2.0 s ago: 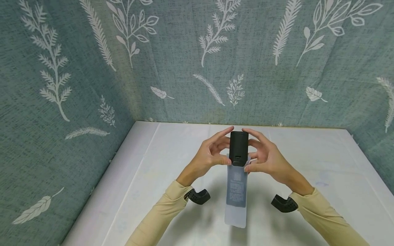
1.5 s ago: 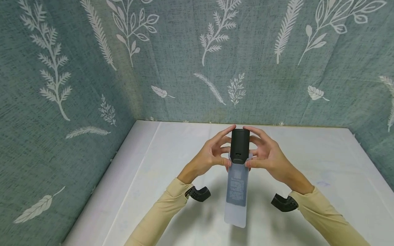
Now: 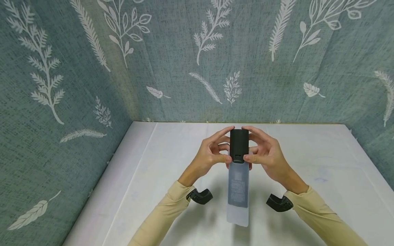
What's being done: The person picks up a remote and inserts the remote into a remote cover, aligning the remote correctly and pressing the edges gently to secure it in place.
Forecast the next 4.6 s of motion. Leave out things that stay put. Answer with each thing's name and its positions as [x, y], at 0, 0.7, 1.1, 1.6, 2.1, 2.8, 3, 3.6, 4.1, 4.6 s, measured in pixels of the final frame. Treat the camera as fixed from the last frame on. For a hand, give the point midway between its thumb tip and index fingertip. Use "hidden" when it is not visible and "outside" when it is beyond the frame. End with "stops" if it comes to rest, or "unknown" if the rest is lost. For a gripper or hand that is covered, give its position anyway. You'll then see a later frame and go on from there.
black remote control: [239, 168] [237, 165] [241, 164] [238, 167] [240, 165] [241, 169] [242, 169] [244, 173] [246, 175] [245, 178]
translucent silicone remote cover: [238, 189] [236, 181] [240, 178] [238, 178] [238, 179] [240, 186] [241, 188] [245, 191] [248, 194] [246, 196]
left hand: [229, 142] [224, 155] [227, 153] [225, 152] [226, 150] [226, 165] [226, 164] [231, 169] [231, 169] [230, 164]
right hand: [237, 142] [237, 140] [239, 139] [235, 144] [239, 141] [238, 142] [239, 142] [239, 144] [239, 146] [236, 150]

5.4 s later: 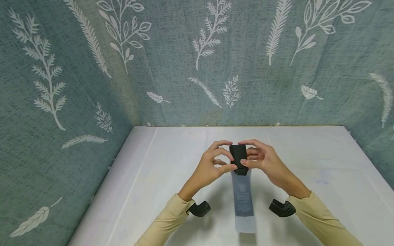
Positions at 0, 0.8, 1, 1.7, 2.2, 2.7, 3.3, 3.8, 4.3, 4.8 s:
black remote control: [241, 180] [234, 172] [231, 169] [232, 177] [233, 178] [233, 174] [242, 175] [245, 179] [246, 182] [244, 186]
translucent silicone remote cover: [243, 196] [236, 187] [233, 185] [229, 195] [230, 194] [232, 188] [242, 190] [248, 195] [248, 199] [246, 199]
left hand: [228, 164] [225, 150] [221, 148] [227, 155] [228, 156] [227, 153] [231, 159] [229, 171] [230, 168] [230, 160]
right hand: [235, 151] [236, 154] [234, 160] [236, 170] [236, 161] [237, 152] [240, 145] [236, 147] [234, 151] [233, 152]

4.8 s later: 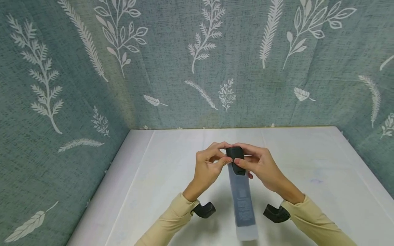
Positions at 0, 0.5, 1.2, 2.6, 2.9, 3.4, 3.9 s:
black remote control: [240, 185] [241, 179] [238, 178] [238, 181] [239, 186] [242, 187] [241, 182]
translucent silicone remote cover: [242, 198] [241, 192] [237, 189] [235, 192] [238, 196] [240, 196] [241, 191]
left hand: [225, 160] [228, 161] [234, 164] [229, 166] [229, 168] [230, 167] [226, 161]
right hand: [228, 153] [233, 148] [234, 149] [242, 163] [241, 168] [243, 163] [242, 161]

